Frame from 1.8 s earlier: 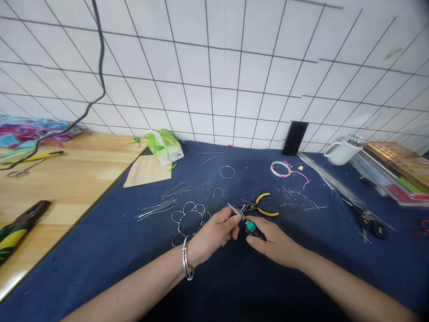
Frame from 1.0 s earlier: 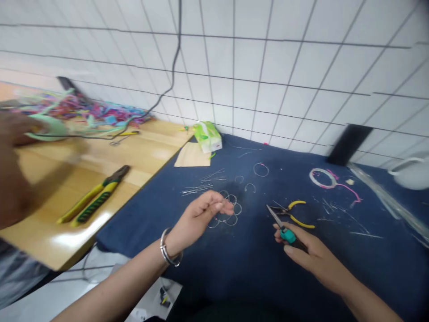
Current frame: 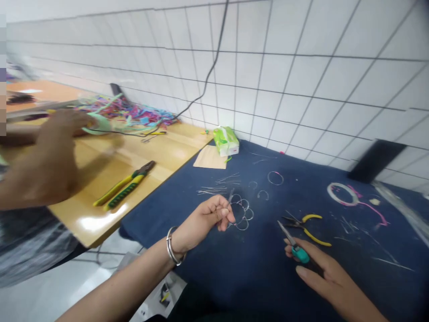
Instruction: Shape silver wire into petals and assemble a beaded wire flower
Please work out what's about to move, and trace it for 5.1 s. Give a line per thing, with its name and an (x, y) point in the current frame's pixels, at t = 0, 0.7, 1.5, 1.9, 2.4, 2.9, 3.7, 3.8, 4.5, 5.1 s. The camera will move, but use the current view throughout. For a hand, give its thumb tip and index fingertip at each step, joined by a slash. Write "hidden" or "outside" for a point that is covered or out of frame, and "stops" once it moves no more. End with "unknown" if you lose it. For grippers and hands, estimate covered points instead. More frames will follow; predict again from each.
teal and black needle-nose pliers: (299, 253) (314, 245) (315, 252) (316, 256) (314, 253) (314, 253) (310, 254) (309, 254) (309, 255) (306, 253)
small bunch of short silver wires: (229, 202) (295, 231) (298, 241) (298, 244) (296, 243) (297, 243) (295, 243) (294, 242) (294, 245) (291, 241)
left hand: (229, 208)/(230, 211) (294, 235)/(292, 239) (297, 247)/(295, 250) (298, 251)/(293, 251) (295, 249)/(292, 250) (293, 249)/(293, 251) (292, 247)/(291, 250) (292, 247)/(291, 251) (292, 251)/(291, 255) (289, 244)/(288, 255)
right hand: (299, 268)/(290, 241) (314, 259)/(303, 231) (323, 268)/(303, 249) (324, 273)/(306, 256) (316, 268)/(305, 257) (317, 271)/(302, 251) (315, 268)/(305, 261) (312, 267)/(302, 256) (304, 264)/(300, 253) (309, 265)/(302, 252)

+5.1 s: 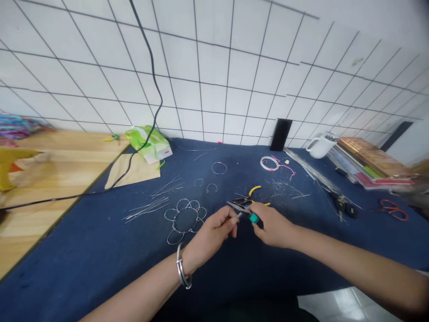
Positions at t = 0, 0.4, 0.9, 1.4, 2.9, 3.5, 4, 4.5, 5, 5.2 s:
teal and black needle-nose pliers: (253, 217) (251, 219) (251, 219) (251, 222) (250, 211) (252, 210) (248, 212) (244, 211) stops
small bunch of short silver wires: (239, 216) (237, 216) (238, 216) (238, 219) (236, 211) (236, 210) (237, 208) (229, 205) stops
left hand: (237, 218)/(239, 227) (236, 216)/(234, 229) (237, 215)/(238, 228) (237, 219)/(241, 229) (234, 212)/(237, 221) (235, 211)/(237, 220) (234, 210)/(236, 219) (228, 206)/(231, 214) stops
right hand: (256, 225)/(250, 219) (260, 230)/(252, 224) (259, 238)/(246, 228) (247, 234)/(243, 229) (254, 219)/(248, 213) (255, 216)/(248, 210) (253, 223)/(245, 218) (250, 221)/(242, 216) (251, 227)/(238, 219) (252, 227)/(241, 219)

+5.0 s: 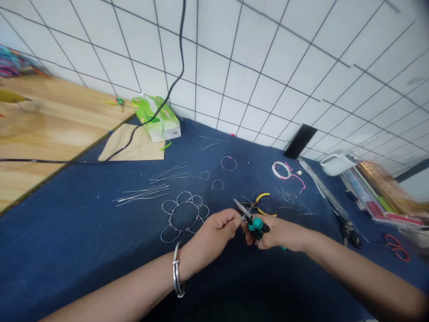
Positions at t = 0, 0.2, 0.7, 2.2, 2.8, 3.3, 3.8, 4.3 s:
teal and black needle-nose pliers: (255, 224) (255, 224) (253, 227) (251, 214) (250, 211) (256, 209) (261, 219) (262, 220)
small bunch of short silver wires: (242, 218) (243, 219) (241, 221) (236, 214) (238, 209) (238, 209) (249, 214) (245, 213)
left hand: (241, 220)/(242, 230) (241, 221)/(244, 230) (238, 223)/(240, 234) (231, 215)/(238, 222) (236, 212)/(240, 220) (242, 212)/(246, 219) (248, 216)/(247, 227) (244, 214)/(246, 221)
right hand: (262, 248)/(247, 234) (262, 248)/(250, 235) (259, 245)/(250, 234) (245, 222)/(245, 219) (255, 223)/(247, 217) (262, 215)/(256, 209) (264, 242)/(256, 231) (267, 241)/(254, 227)

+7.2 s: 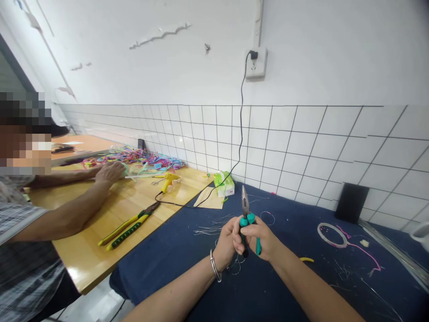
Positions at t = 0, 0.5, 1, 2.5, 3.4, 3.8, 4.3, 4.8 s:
teal and black needle-nose pliers: (247, 220) (247, 218) (249, 215) (279, 248) (276, 257) (275, 262) (274, 264) (278, 258)
small bunch of short silver wires: (236, 238) (233, 237) (235, 235) (256, 231) (205, 213) (191, 229) (185, 230) (253, 232)
left hand: (248, 229)/(247, 226) (239, 229)/(244, 215) (249, 232)/(249, 218) (254, 236)/(259, 239) (208, 217)/(210, 221) (194, 233)/(196, 235) (190, 231)/(191, 234) (252, 238)/(253, 243)
right hand: (243, 232)/(239, 230) (245, 227)/(240, 223) (247, 219)/(238, 221) (275, 255)/(278, 257) (271, 262)/(269, 252) (269, 268)/(267, 255) (269, 271)/(266, 257) (275, 267)/(272, 258)

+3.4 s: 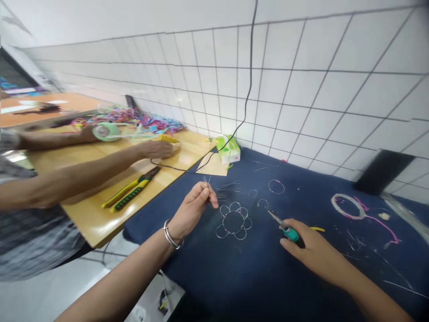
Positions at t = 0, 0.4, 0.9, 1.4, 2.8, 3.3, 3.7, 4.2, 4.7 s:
small bunch of short silver wires: (206, 182) (192, 198) (185, 199) (266, 208) (282, 229) (277, 228) (276, 227) (282, 225) (288, 224)
left hand: (211, 188)/(213, 192) (196, 203)/(198, 204) (191, 201)/(193, 204) (264, 215)/(265, 220) (281, 230)/(286, 239) (274, 229)/(281, 238) (272, 228)/(279, 238) (280, 225)/(283, 235) (289, 226)/(292, 237)
right hand: (285, 239)/(281, 226) (281, 243)/(277, 227) (280, 246)/(277, 230) (289, 244)/(284, 233) (291, 251)/(287, 243) (286, 248)/(283, 246) (283, 249)/(284, 250) (281, 243)/(284, 244) (282, 241)/(284, 242)

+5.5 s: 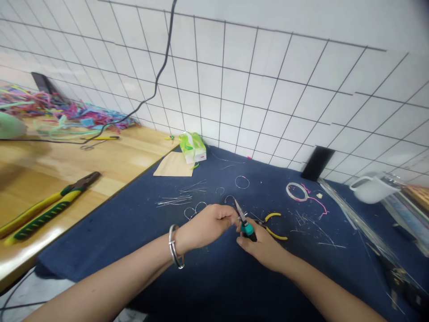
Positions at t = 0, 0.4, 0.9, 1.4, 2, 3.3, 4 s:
teal and black needle-nose pliers: (247, 228) (242, 225) (232, 207) (230, 204) (305, 290) (303, 285) (311, 294)
small bunch of short silver wires: (240, 218) (234, 216) (225, 198) (220, 192) (291, 270) (287, 265) (293, 268)
left hand: (234, 218)/(240, 229) (229, 217)/(232, 227) (220, 200)/(223, 207) (218, 193)/(220, 200) (286, 270)/(292, 284) (284, 273)/(288, 281) (290, 272)/(296, 283)
right hand: (240, 240)/(240, 233) (236, 232)/(237, 231) (227, 215)/(229, 216) (228, 212)/(226, 212) (306, 312)/(301, 306) (307, 308)/(303, 302) (316, 308)/(308, 290)

